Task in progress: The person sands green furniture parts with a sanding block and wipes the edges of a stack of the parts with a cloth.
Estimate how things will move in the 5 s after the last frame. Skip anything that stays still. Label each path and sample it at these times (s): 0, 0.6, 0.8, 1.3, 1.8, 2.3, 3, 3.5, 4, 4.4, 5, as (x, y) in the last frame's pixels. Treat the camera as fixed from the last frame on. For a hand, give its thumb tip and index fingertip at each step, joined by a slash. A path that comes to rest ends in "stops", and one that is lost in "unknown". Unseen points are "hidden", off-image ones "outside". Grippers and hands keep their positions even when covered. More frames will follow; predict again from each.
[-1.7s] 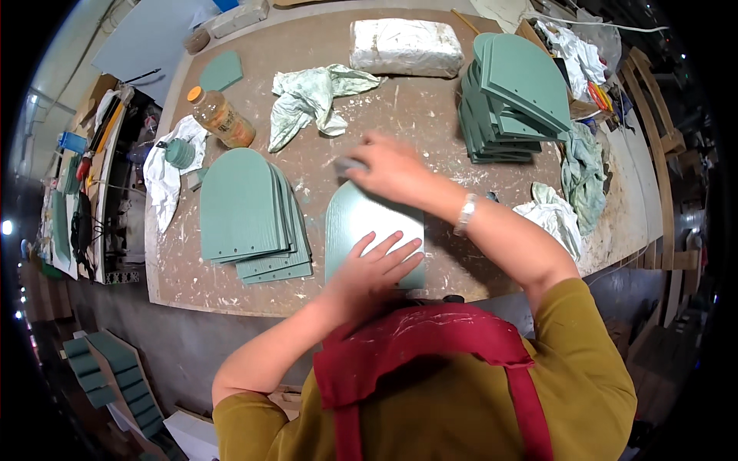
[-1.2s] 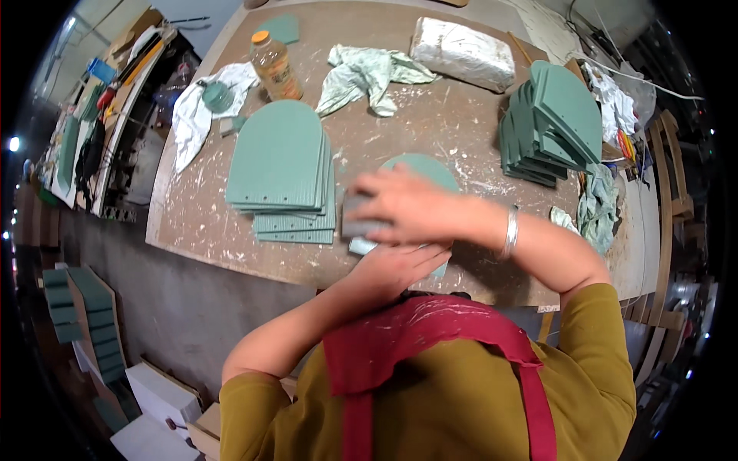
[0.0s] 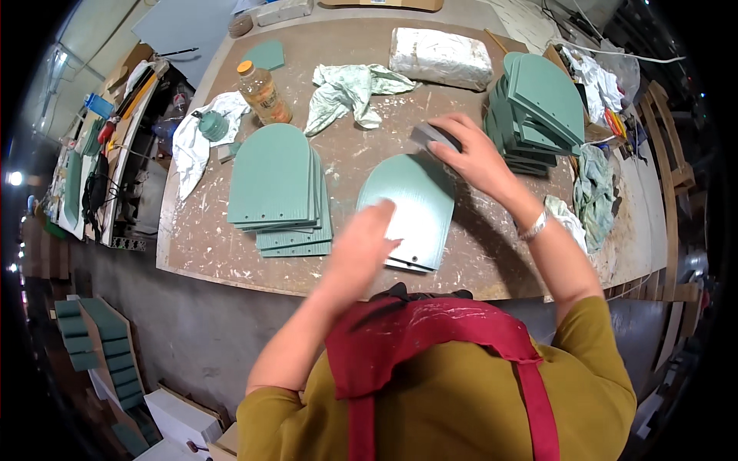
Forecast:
gray sanding block: (435, 137) (466, 196) (461, 193) (461, 203) (444, 210) (449, 182) (471, 226) (448, 241) (439, 192) (418, 158) (354, 185)
left hand: (399, 243)/(390, 210) (378, 206)/(355, 192) (389, 212)/(364, 174) (379, 217)/(356, 178) (387, 208)/(365, 166) (351, 151)/(385, 119) (420, 152)/(403, 155) (399, 150)/(402, 131) (402, 151)/(407, 125) (430, 266)/(434, 222) (430, 264)/(442, 231)
right hand: (436, 145)/(434, 124) (484, 185)/(464, 181) (479, 183)/(460, 180) (481, 191)/(463, 185) (459, 199)/(441, 185) (484, 164)/(438, 155) (467, 248)/(475, 207) (443, 263)/(445, 229) (433, 212)/(439, 180) (414, 167)/(418, 144) (362, 203)/(342, 182)

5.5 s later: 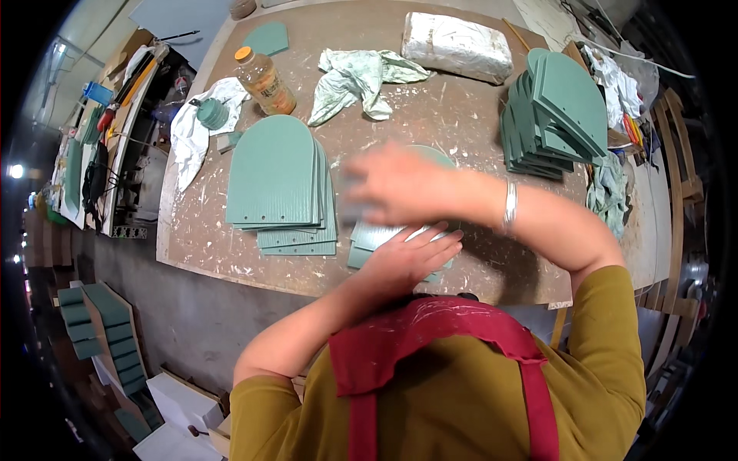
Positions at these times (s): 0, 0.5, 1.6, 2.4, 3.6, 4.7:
gray sanding block: (355, 192) (368, 161) (489, 204) (439, 262) (452, 170) (362, 184)
green arched panel: (406, 213) (412, 207) (416, 169) (260, 175) stops
green arched panel: hidden hidden (410, 246) (408, 205) (410, 212) (403, 216)
left hand: (422, 265)/(455, 244) (431, 262)/(459, 243) (387, 120)/(381, 109) (405, 176)/(407, 145) (406, 174)/(397, 145) (437, 275)/(455, 239)
right hand: (367, 217)/(357, 207) (379, 181)/(362, 168) (497, 198)/(491, 180) (436, 287)/(427, 255) (444, 178)/(450, 154) (373, 205)/(360, 195)

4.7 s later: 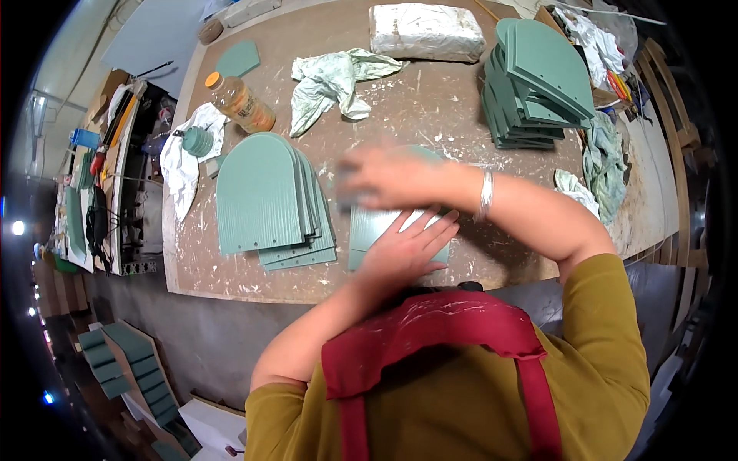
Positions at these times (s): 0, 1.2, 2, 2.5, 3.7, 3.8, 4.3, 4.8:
gray sanding block: (351, 187) (471, 165) (456, 203) (419, 235) (292, 128) (294, 222) (294, 103) (317, 113)
green arched panel: (400, 211) (403, 198) (278, 211) (311, 196) (273, 183) (272, 183) (276, 178) (261, 185)
left hand: (441, 266)/(453, 226) (395, 146)/(386, 140) (274, 96)/(303, 125) (273, 128)/(315, 120) (247, 142)/(237, 134) (248, 141)/(239, 133) (250, 139)/(242, 131) (278, 178)/(257, 148)
right hand: (364, 206)/(350, 198) (467, 167)/(468, 146) (477, 193)/(447, 174) (441, 213)/(382, 220) (302, 148)/(281, 123) (318, 239)/(279, 231) (294, 118)/(282, 91) (313, 120)/(306, 95)

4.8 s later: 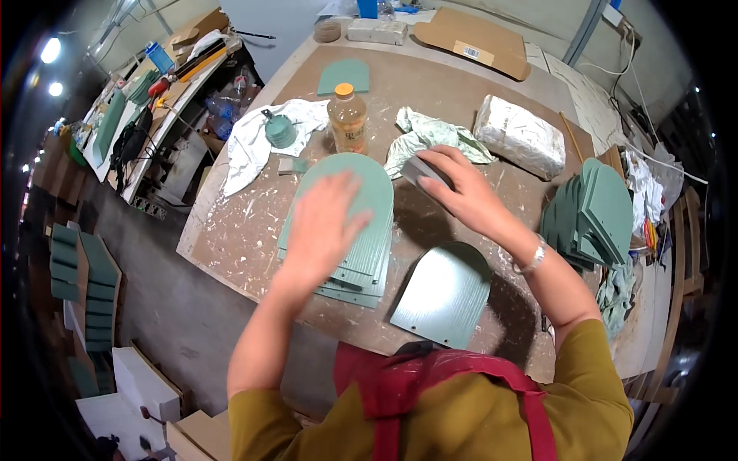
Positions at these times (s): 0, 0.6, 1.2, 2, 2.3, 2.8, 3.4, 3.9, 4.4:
gray sanding block: (426, 177) (277, 209) (270, 252) (503, 297) (474, 336) (480, 307) (483, 235) (512, 270) (413, 281)
left hand: (366, 217)/(357, 180) (369, 261)/(368, 227) (380, 263)/(373, 226) (415, 332)/(426, 297) (442, 284)/(443, 249) (446, 267)/(441, 235) (447, 266)/(438, 233) (447, 359)/(468, 331) (451, 348)/(476, 316)
right hand: (423, 184)/(421, 156) (282, 226)/(277, 211) (282, 248)/(268, 236) (513, 292)/(506, 276) (463, 354)/(472, 325) (467, 320)/(476, 296) (476, 246)/(486, 222) (509, 278)/(516, 255) (420, 301)/(408, 278)

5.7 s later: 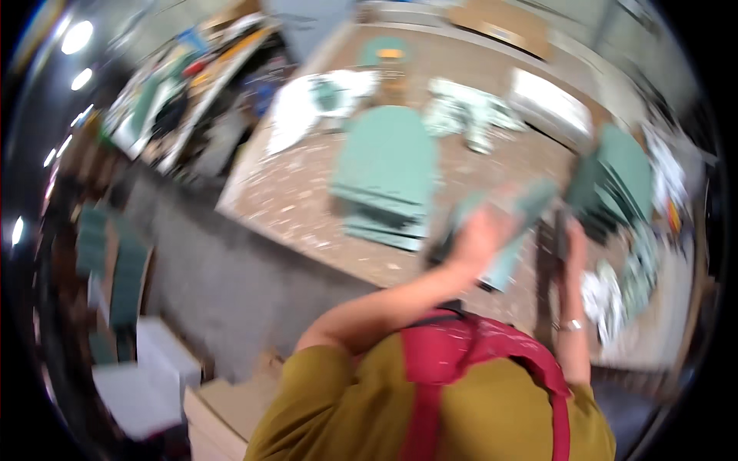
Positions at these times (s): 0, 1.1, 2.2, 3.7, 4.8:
gray sanding block: (560, 236) (502, 277) (469, 204) (548, 266) (468, 204)
green arched panel: (513, 225) (485, 242) (489, 243) (402, 160) (402, 166)
stack of green arched panels: (386, 181) (386, 181) (386, 181) (386, 181) (402, 188)
left hand: (512, 218)/(508, 198) (483, 233)/(491, 208) (482, 302)/(509, 281) (472, 279)/(493, 240) (354, 135)/(375, 154)
right hand: (569, 226)/(562, 216) (490, 295)/(496, 267) (468, 223)/(465, 202) (553, 260)/(557, 246) (475, 175)/(454, 181)

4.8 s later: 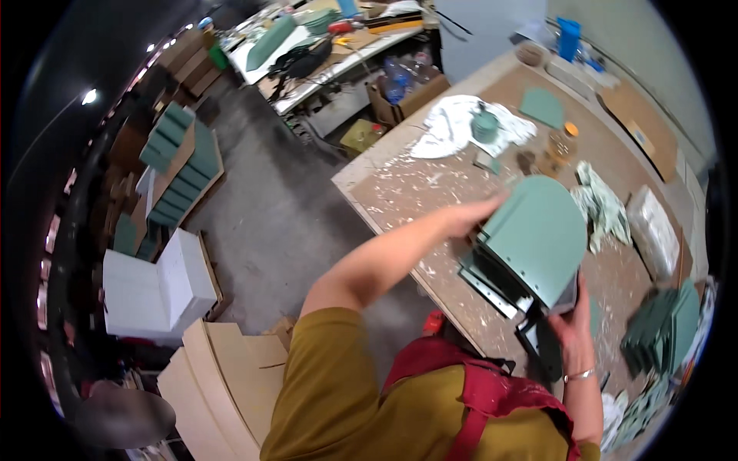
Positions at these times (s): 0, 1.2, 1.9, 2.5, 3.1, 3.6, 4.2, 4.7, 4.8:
gray sanding block: (565, 294) (603, 322) (538, 303) (570, 285) (610, 346) (564, 372) (596, 303) (590, 387) (582, 389)
green arched panel: (536, 239) (522, 205) stops
green arched panel: (559, 334) (559, 334) (561, 326) (554, 328) (559, 329) (546, 324) (546, 328) (556, 327) (553, 326)
stack of green arched panels: (521, 254) (502, 215) stops
left hand: (509, 188)/(510, 209) (526, 349)/(534, 337) (550, 391)/(582, 362) (546, 385)/(573, 360) (574, 331)/(589, 308) (581, 299)/(582, 284) (580, 294)/(589, 271) (534, 375)/(573, 343) (526, 379)/(561, 354)
right hand: (583, 273)/(562, 268) (605, 314)/(613, 300) (541, 319)/(543, 304) (570, 294)/(577, 283) (599, 350)/(614, 338) (554, 370)/(578, 354) (592, 310)/(600, 299) (588, 385)/(599, 372) (585, 385)/(592, 373)

